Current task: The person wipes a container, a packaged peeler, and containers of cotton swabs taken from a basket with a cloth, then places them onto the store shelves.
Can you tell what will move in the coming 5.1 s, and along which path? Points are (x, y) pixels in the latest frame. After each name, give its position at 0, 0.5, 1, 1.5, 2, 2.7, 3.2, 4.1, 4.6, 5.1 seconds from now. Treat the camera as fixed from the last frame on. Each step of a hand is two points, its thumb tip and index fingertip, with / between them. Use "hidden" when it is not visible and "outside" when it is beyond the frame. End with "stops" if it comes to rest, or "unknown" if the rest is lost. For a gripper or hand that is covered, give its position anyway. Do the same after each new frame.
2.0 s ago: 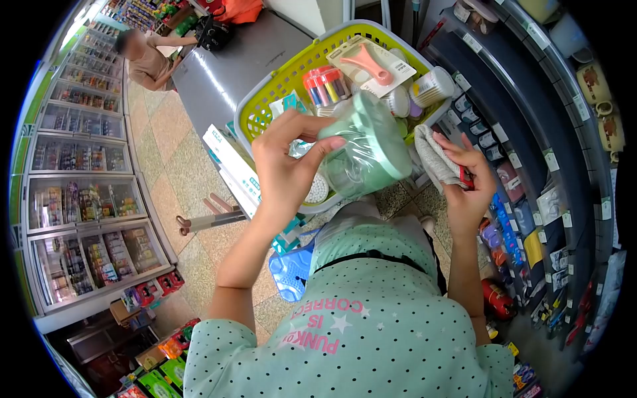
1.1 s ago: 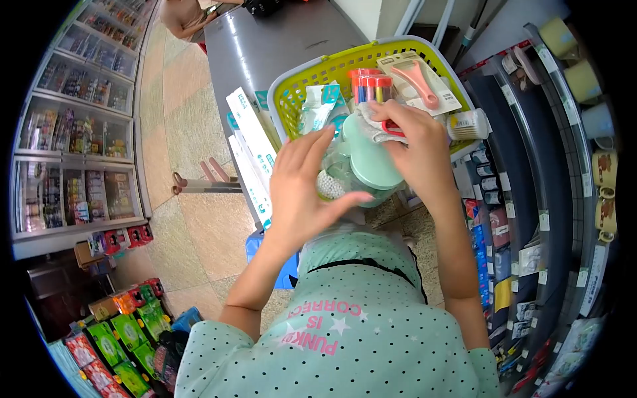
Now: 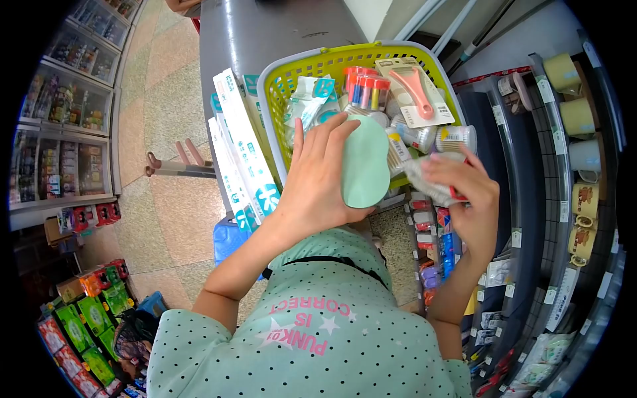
clear container with mint green lid: (360, 162) (360, 164) (361, 162) (364, 164) (363, 171) (355, 175) (370, 175) (529, 150) (533, 139) (530, 134)
gray cloth with red trim: (434, 179) (390, 126) (395, 125) (418, 140) (424, 130) stops
left hand: (362, 204)/(354, 120) (361, 201)/(352, 116) (362, 199)/(354, 119) (360, 208)/(365, 128) (354, 211)/(363, 135) (355, 210)/(328, 146) (353, 211)/(336, 104) (487, 219)/(528, 169) (498, 217)/(529, 174) (501, 211)/(530, 164)
right hand: (444, 185)/(428, 173) (401, 140)/(381, 131) (410, 136)/(386, 124) (397, 174)/(386, 126) (386, 197)/(362, 131) (375, 198)/(348, 137) (385, 204)/(394, 122) (530, 155)/(545, 160) (532, 138)/(547, 150) (529, 136)/(544, 143)

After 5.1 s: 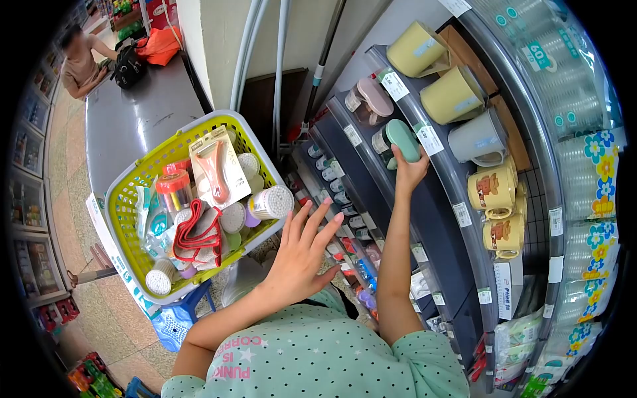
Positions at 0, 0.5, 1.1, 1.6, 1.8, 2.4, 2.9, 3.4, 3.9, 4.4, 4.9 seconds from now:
gray cloth with red trim: (198, 234) (198, 234) (198, 234) (198, 234) (177, 219) (186, 224) (200, 235) (229, 273) (291, 244) (301, 248) (302, 251)
packaged pink peeler: (218, 168) (218, 168) (218, 168) (218, 168) (218, 168) (218, 168) (218, 168) (218, 168) (218, 168) (218, 163) (220, 220)
left hand: (335, 267)/(341, 213) (331, 267)/(337, 213) (321, 269)/(324, 216) (270, 266)/(251, 216) (214, 260)/(195, 235) (192, 261)/(182, 244) (209, 268)/(186, 233) (223, 292)/(213, 269) (205, 222)/(198, 218) (214, 197)/(205, 193) (209, 280)/(199, 258)
right hand: (391, 146)/(419, 143) (392, 155)/(418, 149) (389, 157)/(423, 151) (343, 183)/(358, 159) (288, 207)/(289, 183) (214, 254)/(184, 230) (210, 257)/(211, 234) (225, 297)/(228, 218) (284, 258)/(293, 225) (294, 261)/(305, 229) (295, 262)/(313, 223)

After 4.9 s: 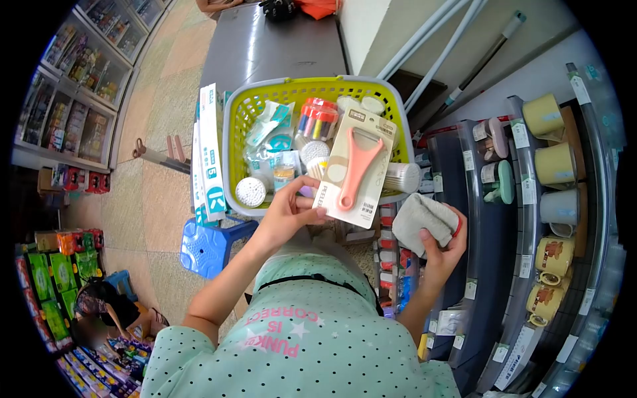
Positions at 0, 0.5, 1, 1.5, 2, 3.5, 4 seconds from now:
gray cloth with red trim: (424, 224) (388, 182) (388, 192) (390, 198) (366, 191) (348, 236) (333, 250)
packaged pink peeler: (355, 166) (340, 187) (339, 186) (329, 191) stops
left hand: (323, 212)/(323, 188) (300, 224)/(301, 206) (315, 223)/(313, 211) (322, 227)/(320, 210) (308, 226)/(289, 191) (301, 241)/(312, 224) (303, 246)/(313, 225)
right hand: (418, 230)/(444, 205) (378, 192)/(386, 164) (374, 199)/(386, 177) (379, 206)/(392, 182) (355, 202)/(355, 178) (345, 243)/(330, 240) (337, 264)/(324, 260)

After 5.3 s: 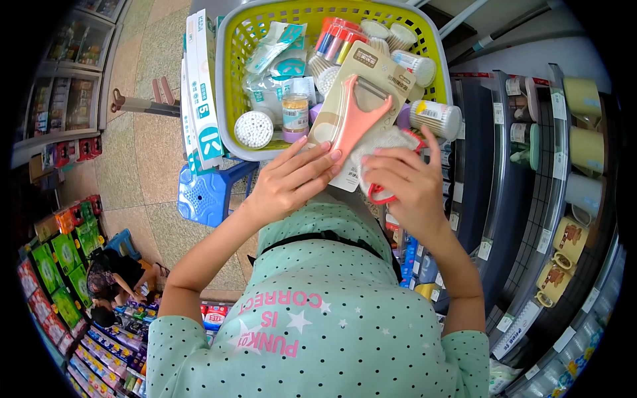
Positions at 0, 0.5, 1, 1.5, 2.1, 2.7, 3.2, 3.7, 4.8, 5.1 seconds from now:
gray cloth with red trim: (386, 161) (437, 121) (401, 128) (431, 105) (421, 119) (409, 105) (423, 126) (401, 152) (397, 154) (422, 149)
packaged pink peeler: (359, 114) (359, 118) (353, 125) (347, 113) (339, 114) stops
left hand: (321, 177)/(329, 172) (317, 173)/(322, 171) (319, 175)/(329, 162) (334, 169)/(358, 130) (348, 155)/(375, 120) (339, 150)/(366, 121) (342, 150)/(370, 123) stops
right hand: (384, 177)/(372, 179) (438, 136)/(425, 124) (400, 148)/(383, 132) (439, 118)/(422, 98) (435, 135)/(410, 119) (415, 121)/(396, 107) (439, 140)/(416, 125) (413, 166)/(392, 146) (405, 170)/(390, 153) (432, 165)/(415, 146)

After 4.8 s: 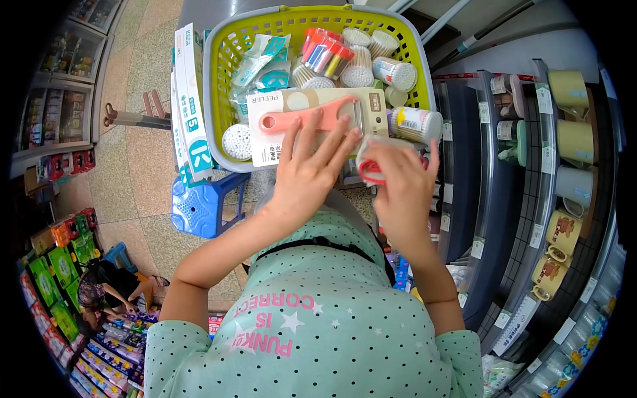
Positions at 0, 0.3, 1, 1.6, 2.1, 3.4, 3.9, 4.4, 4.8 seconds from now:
gray cloth with red trim: (379, 159) (402, 153) (385, 178) (404, 155) (406, 159) (344, 78) (340, 127) (343, 111) (354, 161)
packaged pink peeler: (317, 124) (321, 123) (323, 121) (304, 122) (305, 117) (304, 131) stops
left hand: (330, 158)/(353, 130) (328, 158)/(353, 130) (324, 158)/(352, 131) (346, 188)/(355, 138) (300, 193)/(316, 171) (287, 196)/(312, 174) (286, 195)/(310, 173) (283, 197)/(299, 179) (282, 196)/(299, 178)
right hand: (388, 175)/(372, 158) (414, 168)/(394, 150) (407, 189)/(383, 177) (417, 170)/(399, 145) (420, 174)/(403, 150) (360, 91)/(335, 75) (352, 141)/(333, 126) (357, 124)/(339, 110) (373, 170)/(349, 162)

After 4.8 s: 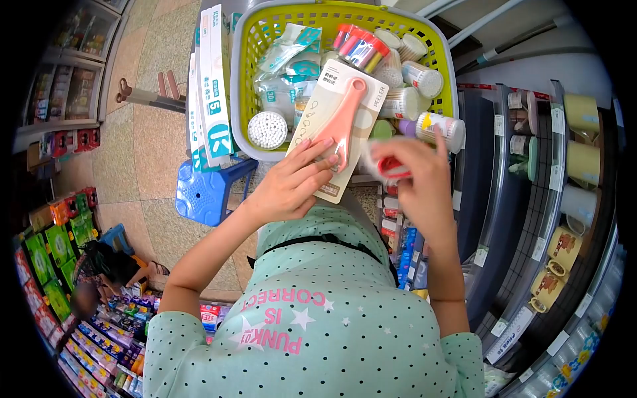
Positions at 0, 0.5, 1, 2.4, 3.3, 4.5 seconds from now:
gray cloth with red trim: (385, 161) (373, 178) (374, 168) (397, 81) (360, 196) (427, 134)
right hand: (402, 172)/(382, 161) (378, 190)/(361, 180) (381, 183)/(362, 169) (419, 97)/(393, 79) (373, 208)/(355, 200) (436, 154)/(428, 123)

